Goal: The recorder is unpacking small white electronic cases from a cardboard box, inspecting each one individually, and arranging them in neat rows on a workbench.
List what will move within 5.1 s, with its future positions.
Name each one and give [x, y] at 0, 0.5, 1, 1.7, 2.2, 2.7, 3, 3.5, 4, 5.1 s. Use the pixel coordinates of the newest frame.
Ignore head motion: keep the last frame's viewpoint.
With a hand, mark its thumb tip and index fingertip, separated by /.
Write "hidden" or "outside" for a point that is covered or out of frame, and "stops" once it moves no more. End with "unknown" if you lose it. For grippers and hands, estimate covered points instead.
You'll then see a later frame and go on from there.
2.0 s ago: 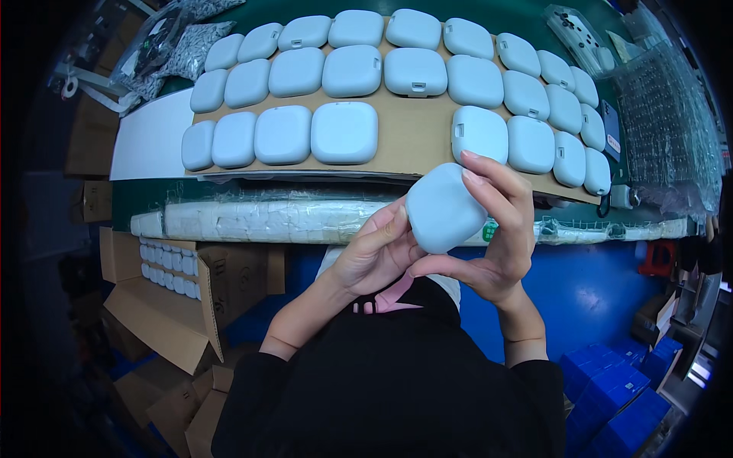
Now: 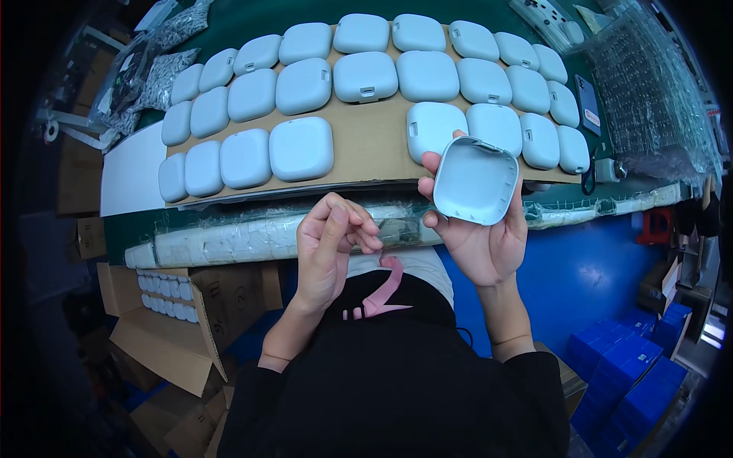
white rounded plastic case: hidden [419, 186] [362, 150] stops
white rounded plastic case: [301, 149] [301, 149] [301, 149] [304, 182] [353, 243] [354, 229] [363, 224] [363, 230] [376, 232] [445, 170]

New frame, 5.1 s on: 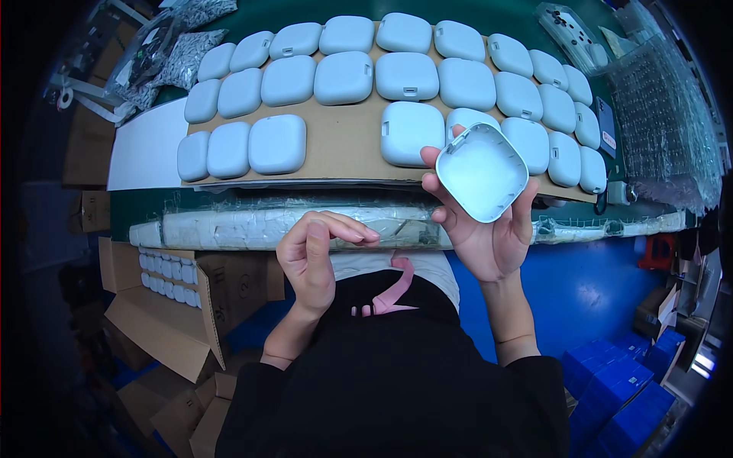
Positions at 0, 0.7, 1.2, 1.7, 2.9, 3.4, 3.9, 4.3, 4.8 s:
white rounded plastic case: [482, 173] [404, 171] [336, 149] hidden [341, 147] stops
white rounded plastic case: [277, 144] [277, 144] [277, 144] [274, 161] [338, 222] [351, 217] [369, 222] [441, 184] [454, 168]
left hand: [313, 221]/[352, 237] [305, 234]/[342, 246] [268, 243]/[302, 256] [258, 243]/[288, 243] [282, 231]/[325, 212] [297, 250]/[320, 221] [329, 263]/[348, 239] [288, 250]/[320, 229] [285, 236]/[326, 222]
right hand: [539, 179]/[458, 130] [375, 222]/[404, 134] [323, 182]/[326, 123] [271, 193]/[254, 132] [316, 279]/[303, 173] [342, 264]/[336, 181] [364, 248]/[354, 192] [451, 236]/[417, 131] [488, 190]/[421, 128]

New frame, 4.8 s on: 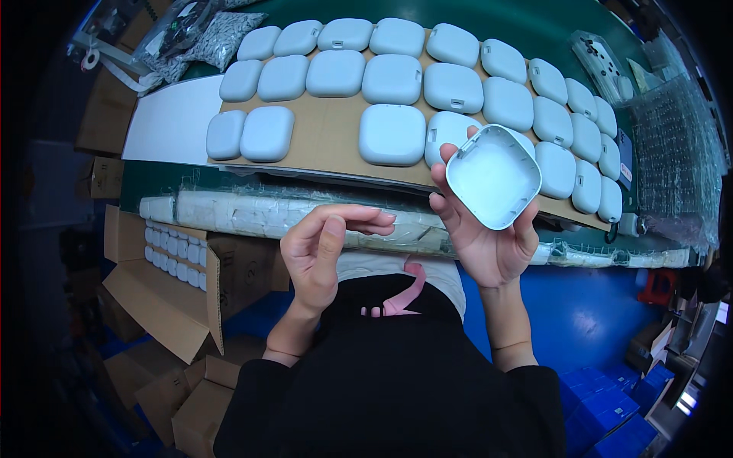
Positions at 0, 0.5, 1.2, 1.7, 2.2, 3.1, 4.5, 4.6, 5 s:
white rounded plastic case: [494, 176] [437, 192] [321, 143] [324, 141] stops
white rounded plastic case: [267, 134] [267, 134] [267, 134] [259, 146] [298, 207] [327, 217] [340, 215] [340, 218] [353, 217]
left hand: [335, 217]/[373, 209] [311, 219]/[343, 207] [241, 228]/[268, 213] [226, 219]/[252, 202] [274, 254]/[260, 214] [316, 258]/[299, 222] [306, 248]/[320, 208] [329, 263]/[324, 219] [357, 275]/[338, 245]
right hand: [534, 199]/[470, 134] [413, 253]/[444, 125] [296, 173]/[295, 117] [250, 173]/[242, 121] [281, 234]/[265, 174] [335, 245]/[324, 175] [340, 256]/[344, 177] [338, 260]/[340, 181] [344, 274]/[346, 180]

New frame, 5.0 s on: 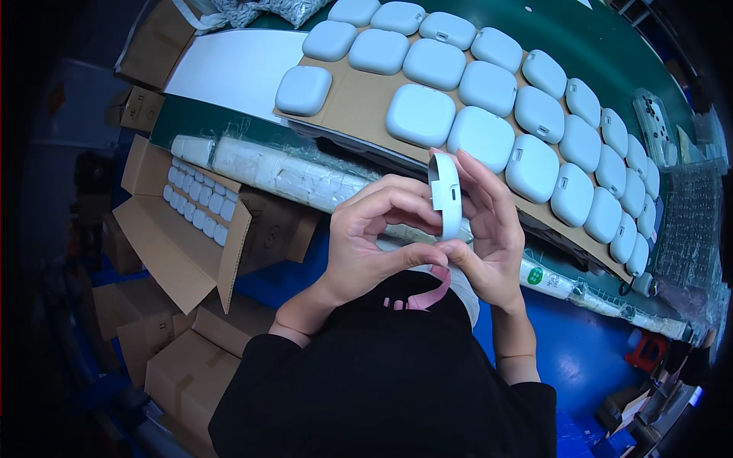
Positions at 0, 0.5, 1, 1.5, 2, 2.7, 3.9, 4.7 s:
white rounded plastic case: [447, 196] [478, 180] [492, 179] [413, 135] [370, 100] [367, 92] stops
white rounded plastic case: [304, 90] [304, 90] [304, 90] [304, 90] [302, 95] [331, 169] [414, 177] [458, 188]
left hand: [446, 253]/[434, 219] [376, 205]/[384, 205] [371, 201]/[382, 199] [280, 133]/[283, 129] [294, 103]/[266, 93] [307, 192]/[294, 139] [344, 169]/[388, 161] [435, 235]/[428, 223]
right hand: [431, 250]/[459, 158] [526, 179]/[468, 140] [539, 171]/[477, 129] [387, 190]/[428, 105] [344, 125]/[361, 78] [345, 206]/[355, 129] [396, 232]/[429, 146] [428, 235]/[473, 150]

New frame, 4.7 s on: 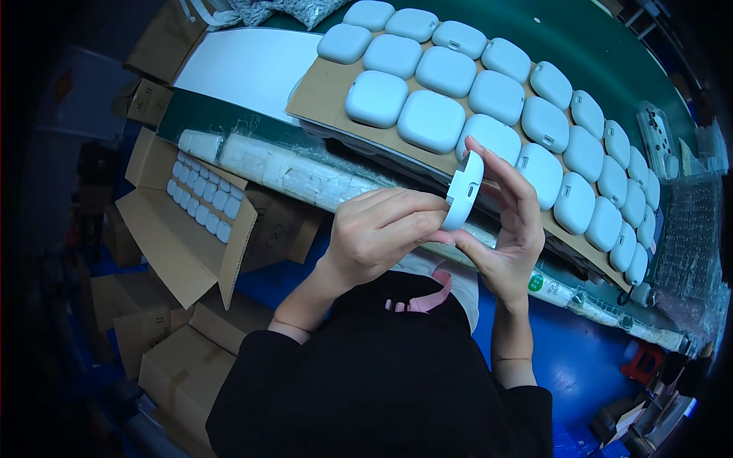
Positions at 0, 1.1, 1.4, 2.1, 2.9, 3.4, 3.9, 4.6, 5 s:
white rounded plastic case: [541, 174] [541, 174] [541, 174] [541, 174] [541, 174] [541, 174] [591, 176] [557, 150] [552, 159]
white rounded plastic case: [493, 139] [493, 139] [493, 139] [493, 139] [493, 139] [493, 139] [547, 148] [509, 120] [507, 131]
white rounded plastic case: [431, 121] [431, 121] [431, 121] [431, 121] [431, 121] [431, 121] [459, 115] [417, 95] [422, 110]
white rounded plastic case: [377, 98] [377, 98] [377, 98] [377, 98] [377, 98] [377, 98] [398, 92] [360, 72] [366, 88]
white rounded plastic case: [464, 191] [512, 186] [504, 196] [316, 88] [335, 70] [335, 70] [351, 74] [311, 56] [316, 70]
cardboard sheet with rows of white cases: [534, 137] [534, 137] [534, 137] [534, 137] [534, 137] [534, 137] [592, 137] [560, 110] [558, 119]
left hand: [443, 233]/[436, 221] [426, 226]/[434, 221] [396, 219]/[411, 218] [217, 149]/[237, 134] [316, 26]/[324, 30] [324, 12]/[328, 25] outside/[348, 14] outside/[344, 7] [333, 1]/[341, 16]
right hand: [437, 233]/[482, 153] [550, 180]/[491, 134] [550, 199]/[491, 128] [304, 103]/[307, 59] [681, 204]/[679, 191] [670, 215]/[657, 220] [671, 210]/[659, 209] stops

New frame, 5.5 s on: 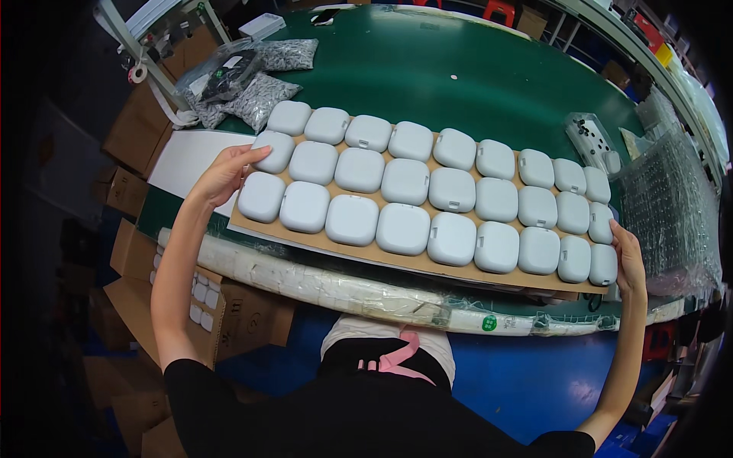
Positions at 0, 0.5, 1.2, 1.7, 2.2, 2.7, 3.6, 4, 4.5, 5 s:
white rounded plastic case: [452, 239] [464, 171] [462, 97] [457, 109] [451, 117] stops
white rounded plastic case: [403, 229] [407, 160] [431, 94] [428, 110] stops
white rounded plastic case: [352, 220] [349, 149] [401, 85] [400, 104] stops
white rounded plastic case: [305, 207] [295, 140] [369, 78] [373, 99] stops
white rounded plastic case: [261, 196] [248, 133] [338, 71] [344, 96] [351, 96] [351, 96] [351, 96] [351, 96] hidden hidden
cardboard sheet with rows of white cases: [447, 198] [454, 136] [457, 84] [452, 98] [452, 104] stops
white rounded plastic case: hidden [574, 262] [574, 262] [574, 262] [574, 262] [574, 262] [574, 262] [576, 253] [491, 302] [471, 291]
left hand: [267, 149]/[267, 160] [257, 84]/[263, 98] [347, 43]/[343, 55] [352, 74]/[344, 82] [337, 67]/[331, 66] [285, 138]/[291, 123] [405, 281]/[410, 273] [441, 294]/[450, 285] [484, 311]/[491, 294] [459, 306]/[466, 284]
right hand: [615, 222]/[602, 226] [628, 164]/[617, 171] [572, 109]/[566, 116] [554, 125]/[557, 139] [491, 93]/[485, 85] [476, 92]/[471, 81] [569, 279]/[589, 248] [571, 271]/[592, 242] [496, 317]/[527, 287] [471, 310]/[522, 272]

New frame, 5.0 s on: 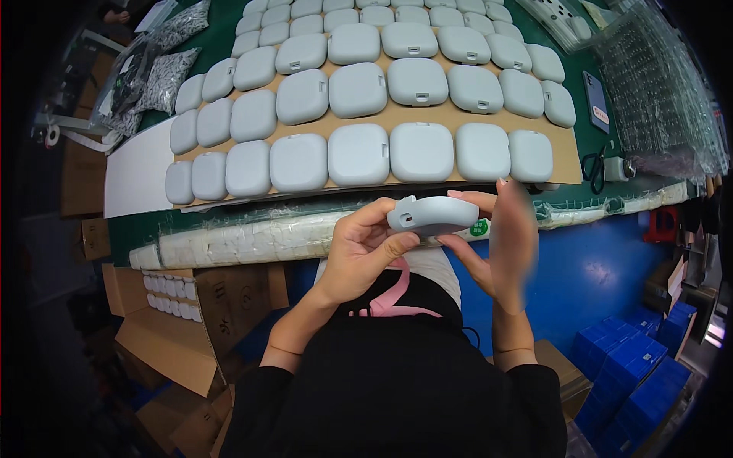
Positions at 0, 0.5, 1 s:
left hand: [415, 245]/[418, 211] [389, 220]/[421, 197] [383, 214]/[430, 205]
right hand: [436, 245]/[493, 180] [426, 267]/[479, 181] [435, 269]/[465, 196]

